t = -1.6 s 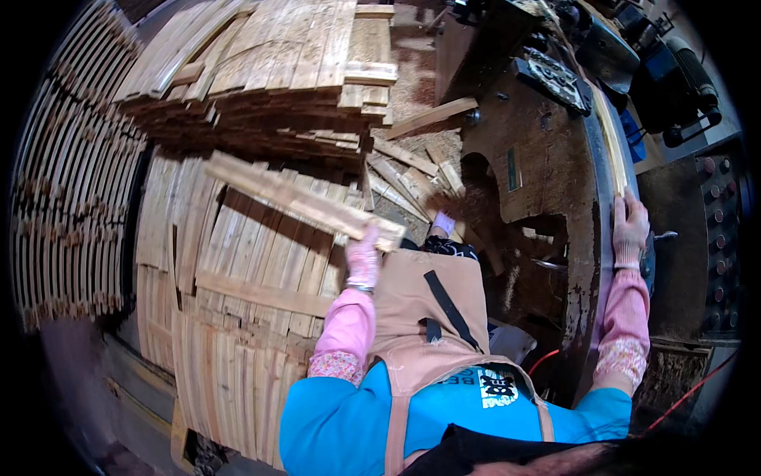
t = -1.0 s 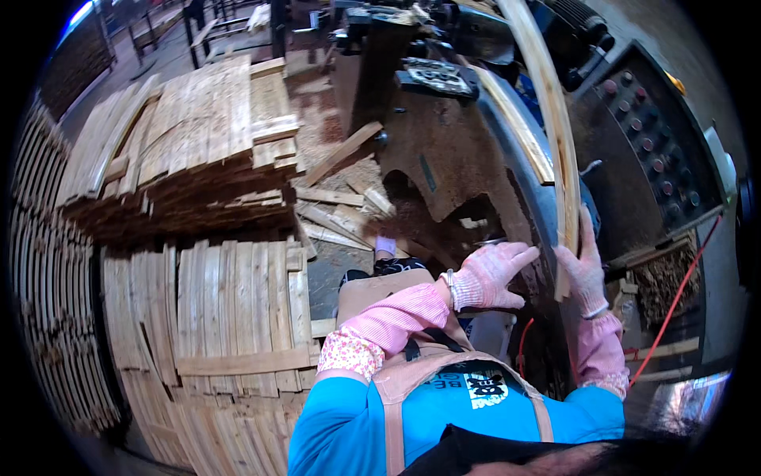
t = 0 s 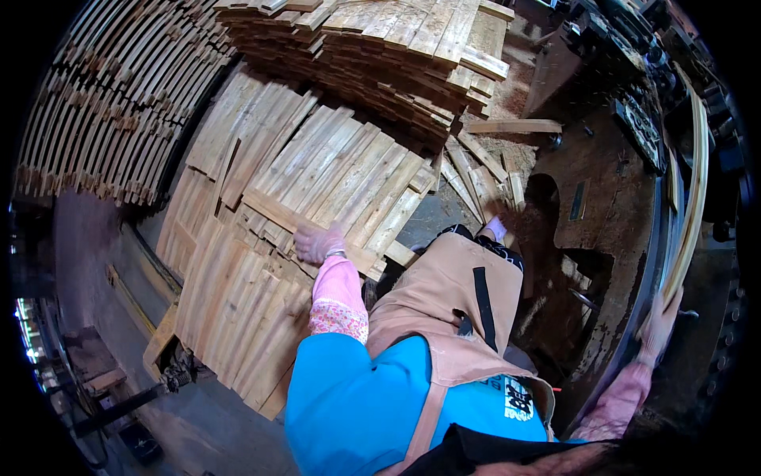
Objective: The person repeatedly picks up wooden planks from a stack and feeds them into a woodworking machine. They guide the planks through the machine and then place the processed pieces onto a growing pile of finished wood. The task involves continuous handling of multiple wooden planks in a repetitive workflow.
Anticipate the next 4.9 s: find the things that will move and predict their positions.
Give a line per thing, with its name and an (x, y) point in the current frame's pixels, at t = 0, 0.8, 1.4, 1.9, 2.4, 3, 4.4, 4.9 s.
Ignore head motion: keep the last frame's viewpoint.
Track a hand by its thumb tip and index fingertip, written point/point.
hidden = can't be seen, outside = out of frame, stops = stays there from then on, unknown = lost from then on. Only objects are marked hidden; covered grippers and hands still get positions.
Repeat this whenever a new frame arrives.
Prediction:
wooden plank: (697, 190) (691, 167) (659, 287) (670, 207) (675, 195) (675, 195) hidden hidden
wooden plank: (303, 228) (312, 235) (315, 237) (377, 182) (676, 229) (702, 179) (675, 235) (676, 216)
wooden plank: hidden hidden hidden hidden hidden hidden (317, 345) (274, 263)
left hand: (334, 222)/(296, 226) (329, 233)/(295, 234) (330, 237)/(299, 234) (394, 197)/(366, 170) (604, 278)/(617, 225) (530, 236)/(526, 218) (303, 359)/(289, 339) (280, 272)/(269, 254)
right hand: (663, 295)/(677, 284) (674, 233)/(691, 233) (609, 385)/(628, 379) (663, 260)/(671, 253) (616, 338)/(645, 299) (669, 257)/(688, 250) (656, 298)/(665, 295) (543, 222)/(545, 191)

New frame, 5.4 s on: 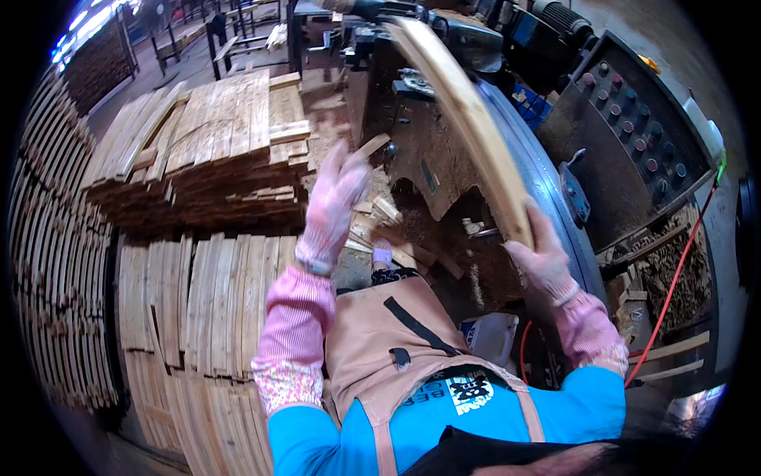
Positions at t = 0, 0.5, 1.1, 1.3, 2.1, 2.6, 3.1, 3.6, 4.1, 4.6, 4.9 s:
wooden plank: (476, 125) (506, 70) (519, 153) (505, 123) (482, 85) hidden hidden hidden hidden hidden hidden
wooden plank: hidden hidden hidden (284, 437) (244, 212) (529, 177) (492, 74) (522, 157) (485, 119) hidden hidden
wooden plank: hidden hidden hidden hidden (292, 300) (292, 300) (255, 248) (250, 253) (258, 226) (526, 140) (491, 113)
left hand: (354, 167)/(347, 148) (283, 332)/(259, 326) (307, 439)/(272, 434) (306, 447)/(275, 441) (229, 197)/(219, 192) (324, 267)/(304, 265) (313, 276)/(280, 281) (295, 292)/(269, 287) (322, 225)/(310, 213) (287, 446)/(255, 438) (277, 445)/(254, 436)
right hand: (510, 248)/(528, 201) (514, 133)/(529, 121) (550, 230)/(558, 213) (527, 174)/(530, 167) (335, 293)/(322, 232) (553, 253)/(566, 220) (509, 138)/(520, 120) (556, 234)/(560, 220) (409, 184)/(403, 154) (553, 208)/(554, 189) (517, 155)/(520, 147)

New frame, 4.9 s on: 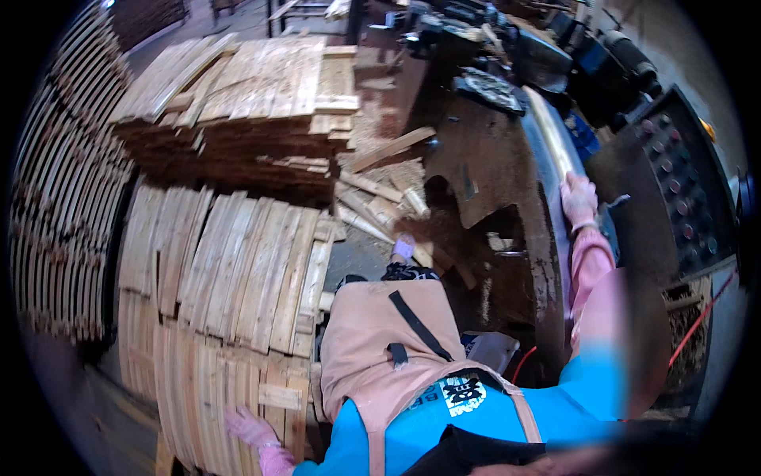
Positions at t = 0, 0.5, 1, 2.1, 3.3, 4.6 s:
wooden plank: (553, 137) (545, 150) (545, 150) hidden hidden hidden
wooden plank: (247, 405) (259, 301) (570, 179) hidden hidden hidden
wooden plank: hidden hidden (227, 398) (441, 131) (560, 161) hidden
wooden plank: hidden hidden hidden hidden (254, 366) (560, 199)
left hand: (254, 412)/(234, 399) (319, 298)/(327, 277) (244, 421)/(219, 406) (160, 294)/(150, 288) (233, 342)/(227, 339) (392, 207)/(391, 201)
right hand: (565, 184)/(570, 177) (354, 296)/(328, 270) (579, 249)/(589, 232) (485, 239)/(497, 188) (574, 240)/(583, 227) (562, 300)/(583, 270)

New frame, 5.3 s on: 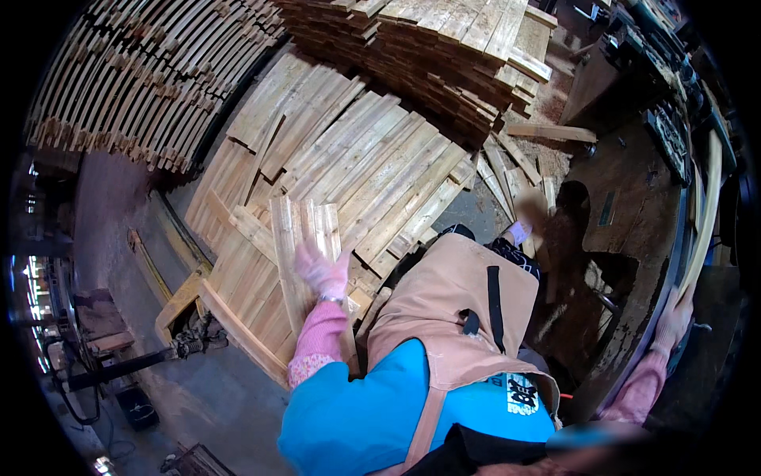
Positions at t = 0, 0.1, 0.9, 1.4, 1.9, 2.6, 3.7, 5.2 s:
wooden plank: (708, 208) (688, 242) (693, 194) hidden hidden hidden hidden hidden
wooden plank: (329, 256) (329, 256) (335, 281) (471, 127) (692, 280) (678, 289) (716, 194) hidden
wooden plank: (308, 238) (308, 238) (308, 238) (308, 238) (308, 238) (318, 245) (638, 163) (695, 218)
wooden plank: (287, 264) (287, 264) (287, 264) (287, 264) (287, 264) (287, 264) (287, 264) (291, 195)
left hand: (346, 251)/(310, 237) (344, 278)/(304, 261) (354, 317)/(329, 289) (493, 166)/(472, 127) (468, 211)/(458, 185) (329, 249)/(305, 224) (636, 95)/(623, 76) (294, 230)/(270, 225)
right hand: (678, 290)/(693, 280) (662, 333)/(673, 323) (685, 220)/(691, 214) (523, 277)/(547, 214) (638, 357)/(664, 350) (637, 359)/(654, 354) (598, 317)/(644, 283) (684, 269)/(692, 266)

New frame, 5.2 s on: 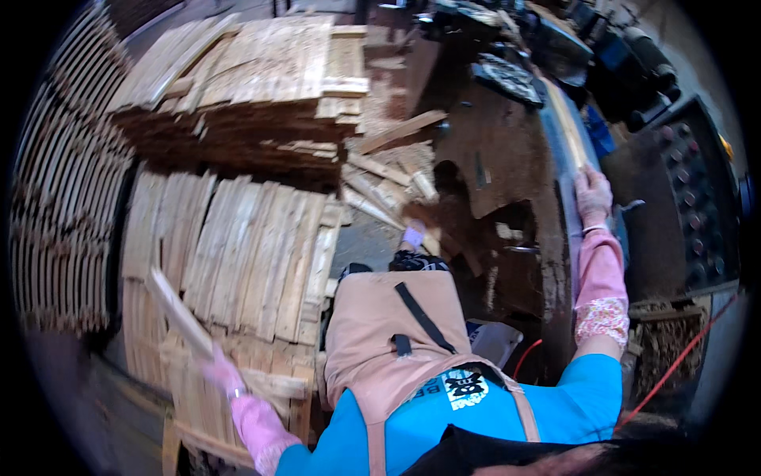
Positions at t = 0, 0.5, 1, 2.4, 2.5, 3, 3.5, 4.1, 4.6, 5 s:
wooden plank: (568, 129) (571, 105) (571, 105) hidden hidden hidden hidden hidden hidden hidden
wooden plank: (188, 324) (397, 86) (593, 137) (575, 126) (575, 126) (575, 126) hidden hidden hidden hidden
wooden plank: (244, 376) (244, 376) (244, 376) (273, 199) (366, 137) (596, 154) (573, 128) (558, 125) (588, 141) (588, 141)
wooden plank: (214, 443) (214, 443) (214, 443) (214, 443) (214, 443) (214, 443) (215, 458) (203, 403) (513, 105) (599, 169)
left hand: (214, 345)/(194, 350) (386, 114)/(383, 95) (301, 246)/(296, 240) (297, 180)/(252, 175) (391, 143)/(339, 117) (328, 248)/(312, 238) (243, 426)/(231, 448) (240, 394)/(233, 397) (454, 206)/(447, 160) (301, 299)/(286, 288)
right hand: (581, 177)/(588, 169) (464, 245)/(477, 179) (584, 214)/(606, 196) (443, 224)/(435, 182) (446, 251)/(445, 192) (588, 236)/(608, 213) (586, 203)/(593, 190) (575, 156)/(579, 147) (501, 223)/(522, 164) (587, 251)/(612, 232)

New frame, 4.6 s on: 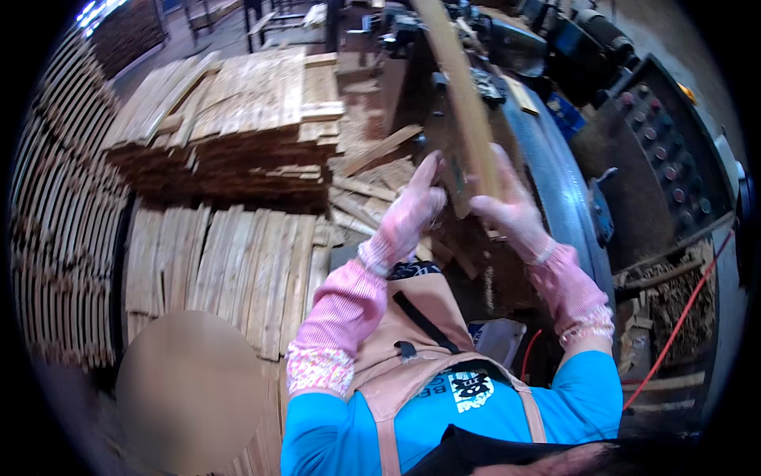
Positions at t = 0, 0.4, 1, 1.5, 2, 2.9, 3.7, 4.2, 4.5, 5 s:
wooden plank: (464, 95) (567, 147) (541, 133) (532, 117) (505, 95) hidden hidden hidden hidden hidden
wooden plank: hidden hidden (295, 431) (267, 380) (333, 147) (530, 77) (516, 106) (504, 84) hidden hidden
wooden plank: hidden hidden hidden hidden hidden (295, 437) (290, 390) (448, 103) (558, 165) (535, 126)
left hand: (429, 191)/(419, 156) (305, 314)/(289, 306) (335, 439)/(297, 432) (287, 409)/(263, 396) (293, 147)/(305, 136) (286, 430)/(294, 428) (280, 389)/(291, 377) (394, 222)/(379, 202) (309, 313)/(309, 316) (282, 399)/(299, 396)
right hand: (474, 201)/(486, 149) (571, 225)/(592, 202) (568, 192)/(572, 180) (551, 141)/(555, 131) (434, 238)/(430, 183) (543, 141)/(555, 130) (527, 139)/(530, 128) (513, 216)/(524, 173) (573, 243)/(592, 217) (563, 188)/(579, 170)

